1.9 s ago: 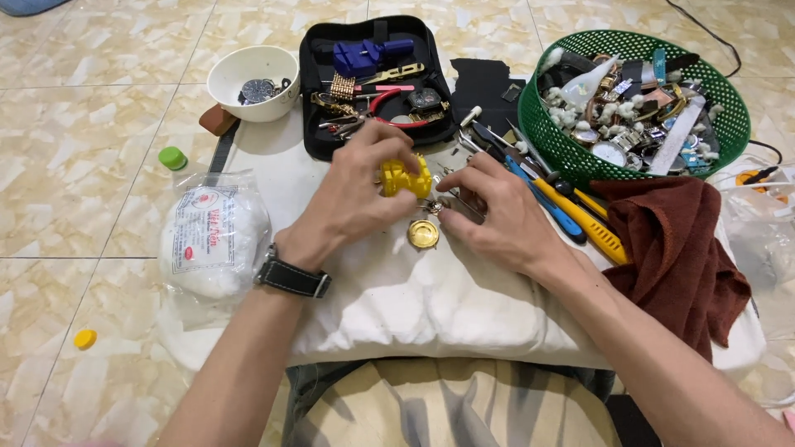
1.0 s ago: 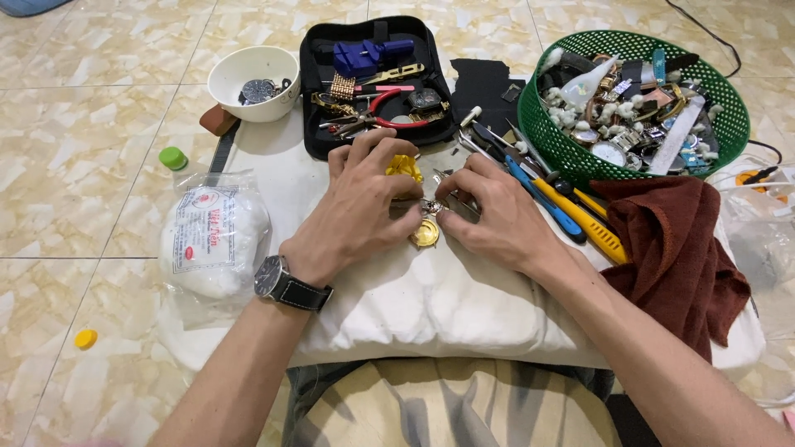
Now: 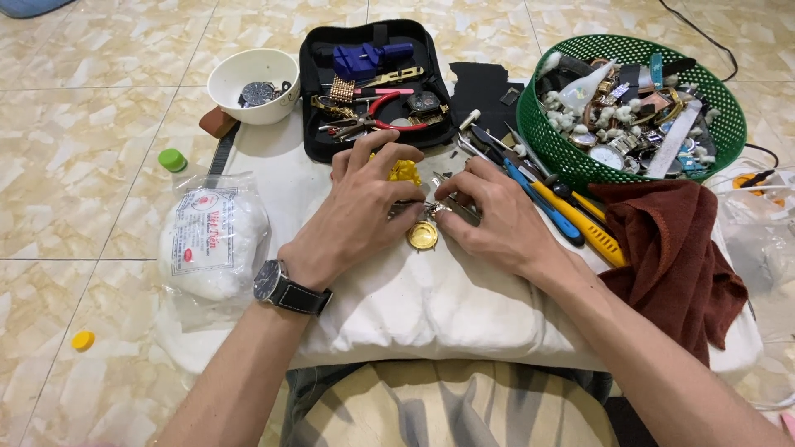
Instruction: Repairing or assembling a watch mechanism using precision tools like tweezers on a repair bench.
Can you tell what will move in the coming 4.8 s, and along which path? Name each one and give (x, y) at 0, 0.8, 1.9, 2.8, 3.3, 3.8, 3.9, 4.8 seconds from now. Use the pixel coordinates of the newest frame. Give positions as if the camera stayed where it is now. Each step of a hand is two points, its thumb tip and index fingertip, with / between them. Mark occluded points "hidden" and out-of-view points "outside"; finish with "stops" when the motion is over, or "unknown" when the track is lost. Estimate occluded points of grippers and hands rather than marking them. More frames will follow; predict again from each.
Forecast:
yellow plastic holder block: (405, 173) (398, 182) (422, 207) (432, 212) stops
small round watch movement: (431, 210) (409, 156) (415, 178) (427, 192) (424, 203) stops
metal tweezers: (404, 207) (366, 170) (374, 185) (386, 199) stops
left hand: (420, 210)/(426, 204) (388, 164)/(386, 164) (393, 176)/(394, 180) (409, 195)/(414, 188) (406, 197)/(410, 193) stops
right hand: (443, 214)/(441, 197) (413, 210)/(420, 154) (444, 229)/(431, 181) (442, 238)/(445, 189) (457, 217)/(455, 154) (485, 155)/(468, 143) (488, 149)/(469, 146) (487, 141)/(463, 148)

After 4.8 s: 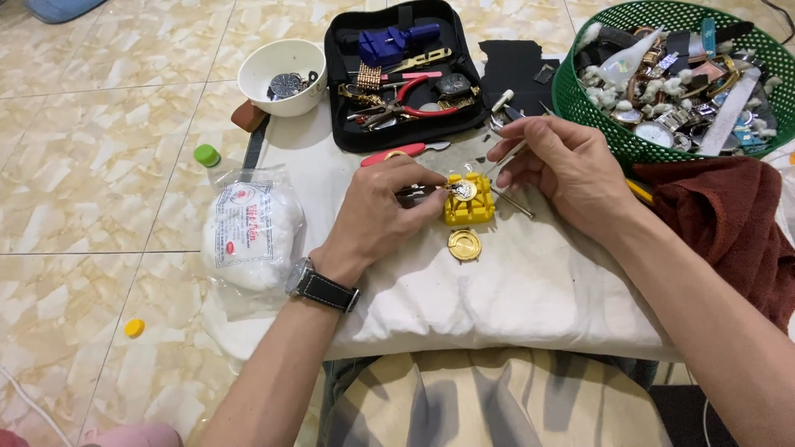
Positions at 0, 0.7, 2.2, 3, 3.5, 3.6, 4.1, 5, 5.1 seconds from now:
right hand: (528, 122)/(501, 131) (507, 157)/(505, 136) (495, 159)/(485, 150) (510, 154)/(492, 143) (501, 155)/(495, 143) stops

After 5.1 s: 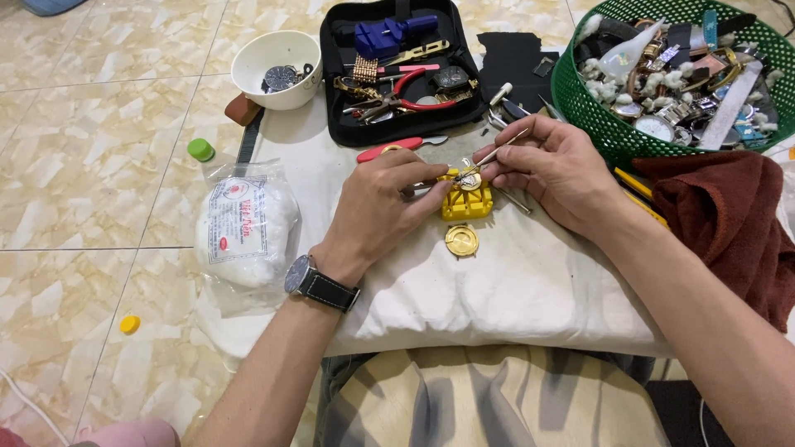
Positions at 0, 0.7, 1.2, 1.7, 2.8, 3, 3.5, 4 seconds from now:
right hand: (500, 153)/(497, 139) (498, 155)/(495, 143) (497, 156)/(496, 143) (497, 159)/(496, 147) (497, 156)/(502, 148) (499, 151)/(504, 145) (496, 158)/(503, 151) (494, 160)/(506, 156)

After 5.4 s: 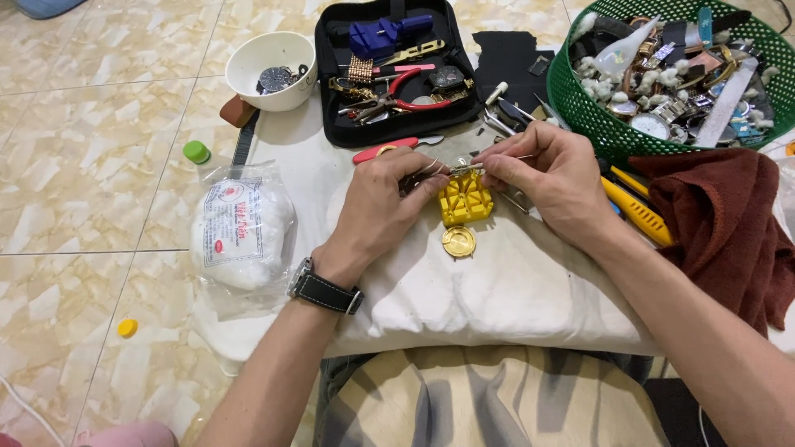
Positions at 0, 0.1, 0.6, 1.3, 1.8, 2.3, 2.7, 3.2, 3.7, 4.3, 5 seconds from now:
small round watch movement: (461, 169) (461, 169) (461, 170) (457, 174) (455, 179) (454, 180) (454, 179) (457, 179) stops
left hand: (443, 176)/(445, 174) (444, 177)/(446, 175) (446, 178)/(448, 174) (461, 189)/(453, 168) (468, 196)/(458, 169) (471, 198)/(458, 171) (473, 197)/(457, 171) (470, 198)/(456, 168) (474, 196)/(459, 167) (421, 176)/(450, 161) (447, 180)/(457, 178)

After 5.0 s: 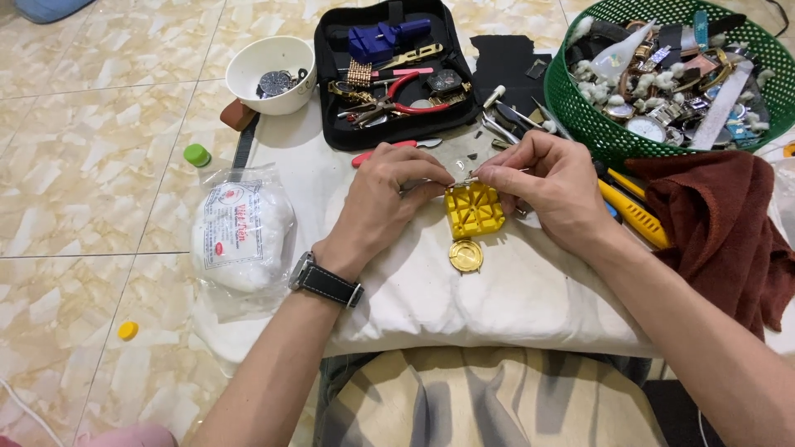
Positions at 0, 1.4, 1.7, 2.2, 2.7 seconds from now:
yellow plastic holder block: (475, 211) (471, 197) (468, 190) (467, 197) (467, 197)
thin silver precision screwdriver: (493, 176) (490, 167) (505, 153) (500, 146) (492, 152)
left hand: (445, 183)/(455, 181) (482, 218)/(464, 169) (477, 209)/(460, 164) (444, 165)/(452, 151) (448, 168)/(455, 160)
right hand: (482, 179)/(500, 176) (488, 169)/(500, 164) (492, 158)/(502, 150) (504, 153)/(506, 138) (496, 140)/(492, 142)

